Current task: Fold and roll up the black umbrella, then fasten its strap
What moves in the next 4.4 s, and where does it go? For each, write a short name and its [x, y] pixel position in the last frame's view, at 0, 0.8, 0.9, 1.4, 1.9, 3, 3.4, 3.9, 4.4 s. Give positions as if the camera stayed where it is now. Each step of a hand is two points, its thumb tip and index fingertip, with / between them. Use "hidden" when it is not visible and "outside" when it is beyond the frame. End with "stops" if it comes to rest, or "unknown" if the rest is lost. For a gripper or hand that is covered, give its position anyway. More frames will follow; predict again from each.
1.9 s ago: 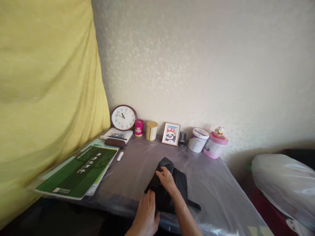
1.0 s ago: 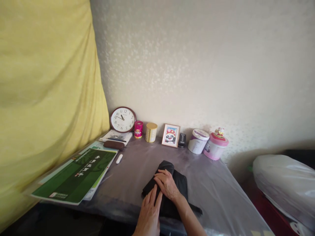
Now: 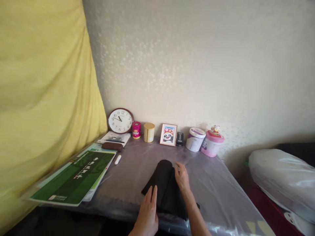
left hand: [151, 217]/[156, 187] [152, 212]/[154, 185] [152, 212]/[154, 185] [152, 216]/[155, 187] [152, 213]/[152, 193] [150, 218]/[157, 186] stops
right hand: [176, 167]/[175, 163] [185, 176]/[183, 183] [183, 176]/[181, 183] [170, 164]/[167, 166] [159, 166]/[160, 164] [161, 162]/[158, 160] [159, 169]/[156, 167] [186, 176]/[182, 179] [182, 173]/[178, 177]

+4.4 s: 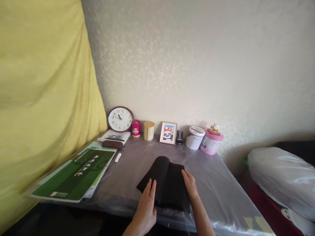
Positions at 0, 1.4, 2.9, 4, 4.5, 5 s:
black folding umbrella: [162, 184] [158, 182] [158, 182] stops
left hand: [149, 210]/[155, 181] [153, 205]/[160, 188] [147, 210]/[155, 182] [147, 206]/[152, 179] [148, 209]/[153, 181] [147, 207]/[150, 186]
right hand: [181, 170]/[178, 174] [154, 165]/[151, 164] [165, 162]/[162, 159] [177, 174]/[176, 179] [169, 161]/[166, 163] [156, 160]/[155, 158]

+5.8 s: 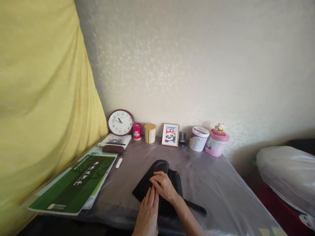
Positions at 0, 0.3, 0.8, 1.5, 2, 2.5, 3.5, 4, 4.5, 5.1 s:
black folding umbrella: [159, 187] [158, 188] [158, 186] [181, 193] [172, 189] [173, 191] [172, 192] [170, 192] [170, 192] [173, 193]
left hand: [150, 224]/[158, 191] [149, 223]/[156, 189] [147, 214]/[152, 185] [153, 207]/[153, 201] [157, 211]/[158, 197] [158, 214]/[156, 187] [160, 218]/[158, 193] [157, 218]/[158, 197] [155, 229]/[164, 193] [157, 225]/[163, 191]
right hand: [153, 179]/[148, 180] [158, 166]/[155, 165] [169, 174]/[164, 170] unknown

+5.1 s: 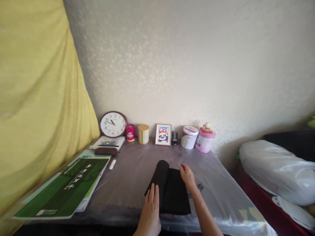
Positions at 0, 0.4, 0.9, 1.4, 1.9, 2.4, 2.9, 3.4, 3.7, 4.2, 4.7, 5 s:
left hand: [152, 218]/[157, 187] [153, 221]/[158, 187] [153, 221]/[156, 188] [151, 218]/[153, 193] [155, 216]/[159, 187] [152, 218]/[156, 188] [154, 221]/[156, 187] [151, 216]/[156, 187] [151, 216]/[156, 187] [151, 217]/[155, 188] [153, 213]/[152, 188] [151, 214]/[150, 187]
right hand: [180, 166]/[179, 165] [180, 180]/[180, 179] [163, 167]/[162, 166] [155, 171]/[155, 169] [153, 175]/[149, 175] [153, 178]/[150, 181] [162, 160]/[160, 159] [178, 178]/[177, 178] [177, 178]/[177, 177] [161, 168]/[162, 166] [155, 171]/[155, 168] [152, 172]/[150, 172]

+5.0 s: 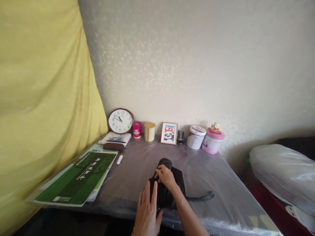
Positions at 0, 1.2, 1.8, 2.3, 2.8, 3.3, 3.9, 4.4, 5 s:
left hand: [157, 211]/[156, 184] [156, 211]/[158, 185] [157, 207]/[157, 183] [157, 207]/[158, 183] [157, 207]/[156, 183] [157, 206]/[153, 182] [154, 208]/[155, 186] [155, 208]/[154, 186] [156, 202]/[157, 181]
right hand: [158, 170]/[156, 170] [158, 174]/[155, 177] [181, 165]/[178, 164] [178, 176]/[178, 175] [163, 169]/[164, 165] [159, 171]/[158, 168] [157, 177]/[154, 178] [160, 165]/[156, 168] [179, 167]/[176, 164]

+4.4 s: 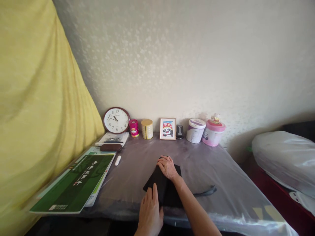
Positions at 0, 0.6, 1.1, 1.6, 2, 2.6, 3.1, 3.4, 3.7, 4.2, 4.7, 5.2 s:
left hand: [156, 208]/[155, 185] [156, 202]/[157, 179] [153, 202]/[152, 182] [153, 204]/[150, 186] [153, 205]/[149, 187] [153, 205]/[152, 191] [156, 202]/[156, 182] [155, 203]/[155, 182] [155, 203]/[154, 181] [156, 202]/[154, 180] [156, 202]/[154, 180] [154, 206]/[154, 181]
right hand: [159, 163]/[156, 166] [179, 163]/[176, 161] [185, 173]/[182, 170] [178, 173]/[177, 172] [168, 167]/[169, 162] [156, 168]/[154, 169] [155, 171]/[151, 172] [155, 174]/[150, 175] [156, 163]/[153, 165] [178, 161]/[175, 161] [171, 169]/[172, 165] [163, 167]/[165, 162]

